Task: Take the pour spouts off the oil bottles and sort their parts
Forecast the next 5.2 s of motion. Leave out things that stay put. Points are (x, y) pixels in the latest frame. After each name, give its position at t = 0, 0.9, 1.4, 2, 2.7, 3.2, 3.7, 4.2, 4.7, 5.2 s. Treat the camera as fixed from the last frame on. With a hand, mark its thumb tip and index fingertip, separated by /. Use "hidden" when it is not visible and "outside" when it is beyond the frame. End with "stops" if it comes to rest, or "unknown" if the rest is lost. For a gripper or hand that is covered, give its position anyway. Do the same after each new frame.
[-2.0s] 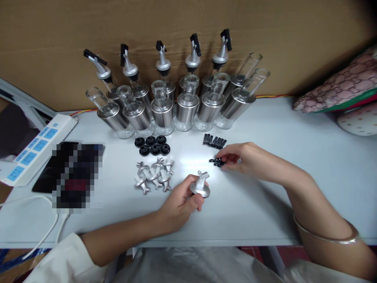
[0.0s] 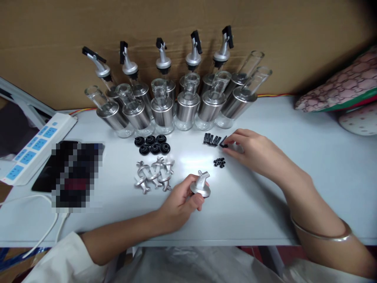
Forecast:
silver spout body: (201, 186) (201, 185) (199, 182) (199, 183) (202, 185) (200, 185) (203, 183) (207, 183) (208, 172) (194, 173)
black ribbed stopper: hidden hidden hidden hidden (191, 185) (191, 183) (194, 181) (194, 184) (181, 173) (129, 148)
left hand: (204, 195)/(204, 192) (202, 192)/(205, 191) (198, 186)/(203, 191) (201, 188)/(201, 196) (202, 202)/(188, 185) (192, 183)/(188, 189) (192, 169)/(187, 189) (198, 192)/(193, 184) (179, 176)/(181, 172) (124, 150)/(131, 145)
right hand: (224, 148)/(223, 146) (223, 149)/(223, 147) (217, 146)/(217, 147) (204, 182)/(202, 174) (206, 187)/(205, 192) (205, 190)/(205, 189) (213, 183)/(211, 181) (214, 181)/(218, 194) (213, 168)/(227, 189) (198, 172)/(200, 188)

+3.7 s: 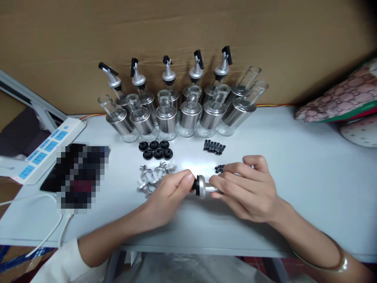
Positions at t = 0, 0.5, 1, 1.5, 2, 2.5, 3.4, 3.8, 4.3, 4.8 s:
silver spout body: (204, 187) (207, 188) (209, 177) (196, 178) (194, 175) (181, 183) (177, 182) (177, 179) stops
black ribbed stopper: (195, 186) (196, 188) (184, 177) (134, 152) (138, 154) stops
left hand: (194, 173)/(188, 193) (199, 195)/(195, 188) (181, 180)/(183, 176) (129, 153)/(136, 149) (135, 157)/(138, 149) (135, 156)/(139, 149) (142, 152)/(141, 148) (176, 197)/(177, 166) (173, 185)/(174, 171) (175, 185)/(172, 170)
right hand: (214, 187)/(212, 186) (215, 186)/(219, 199) (213, 173)/(227, 195) (200, 176)/(201, 193) (196, 182)/(196, 188) (193, 191)/(185, 181) (193, 192)/(182, 179) (191, 193)/(180, 182) (191, 197)/(178, 183) (192, 193)/(182, 179)

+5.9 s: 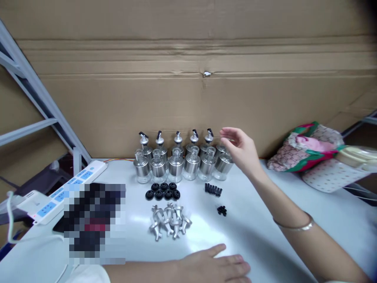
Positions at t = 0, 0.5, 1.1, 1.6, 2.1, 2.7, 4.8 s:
glass oil bottle with steel sleeve: (206, 151) (207, 150) (235, 163) (217, 159) (215, 197) (222, 214) (221, 239)
silver spout body: (209, 138) (209, 136) (258, 138) (225, 143) (224, 163) (232, 173) (217, 189)
black spout lever: (211, 132) (212, 130) (269, 121) (229, 135) (223, 150) (230, 160) (213, 176)
left hand: outside/(247, 281) outside/(246, 282) outside outside (232, 257)/(222, 231) (232, 244)/(225, 228) (224, 263)/(240, 273)
right hand: (220, 138)/(219, 130) (207, 131)/(207, 133) (277, 119)/(268, 127) (228, 135)/(224, 139) (224, 150)/(220, 163) (231, 157)/(229, 172) (200, 190)/(209, 184)

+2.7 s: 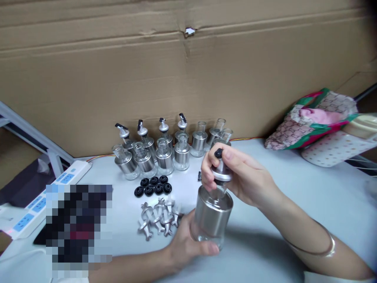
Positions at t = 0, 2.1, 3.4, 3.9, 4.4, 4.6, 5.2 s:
glass oil bottle with steel sleeve: (213, 214) (213, 238) (220, 210) (202, 152) stops
silver spout body: (221, 171) (205, 188) (252, 180) (221, 144) (219, 144) (217, 159) (202, 209)
black spout lever: (219, 153) (200, 173) (248, 172) (217, 140) (215, 140) (215, 156) (202, 199)
left hand: (223, 251)/(218, 224) (216, 267)/(235, 266) unknown
right hand: (219, 150)/(218, 168) (182, 195)/(195, 183) (222, 184)/(228, 179) (210, 142)/(212, 142) (210, 142)/(211, 142) (202, 154)/(207, 158) (196, 203)/(192, 194)

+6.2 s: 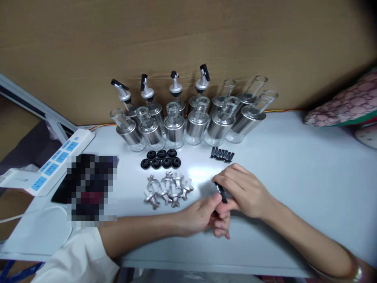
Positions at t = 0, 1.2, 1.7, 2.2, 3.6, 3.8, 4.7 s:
silver spout body: (219, 197) (226, 213) stops
black spout lever: (222, 193) (245, 178) (238, 162) (236, 158) (230, 160) hidden hidden
left hand: (219, 191)/(219, 221) (232, 209)/(217, 232) (235, 207)/(215, 227) (238, 208)/(217, 227) stops
right hand: (222, 211)/(212, 186) (256, 171)/(250, 188) (239, 152)/(243, 165) (238, 163)/(234, 160) (219, 160)/(219, 156) (214, 158)/(214, 156) (211, 160)/(212, 160)

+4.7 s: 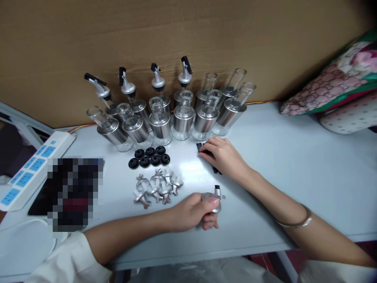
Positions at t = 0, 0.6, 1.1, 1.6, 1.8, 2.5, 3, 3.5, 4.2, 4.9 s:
silver spout body: (213, 201) (212, 200) (205, 192) (202, 192) (202, 188) (204, 194) stops
small black spout cap: (217, 187) (214, 185) (208, 176) (208, 177) (208, 177) (242, 211) hidden hidden (230, 167) (222, 167)
left hand: (223, 195)/(206, 218) (219, 192)/(206, 218) (207, 177)/(201, 205) (204, 178)/(196, 206) (214, 188)/(203, 207) (225, 205)/(209, 214) (225, 206)/(210, 215) (227, 209)/(211, 216) (224, 202)/(210, 213) (225, 204)/(211, 213)
right hand: (199, 154)/(200, 154) (219, 158)/(224, 154) (214, 166)/(207, 167) (209, 177)/(203, 183) (209, 177)/(210, 187) (227, 149)/(227, 153) (259, 245)/(246, 230) (254, 198)/(242, 196) (227, 170)/(232, 171) (223, 173)/(215, 167)

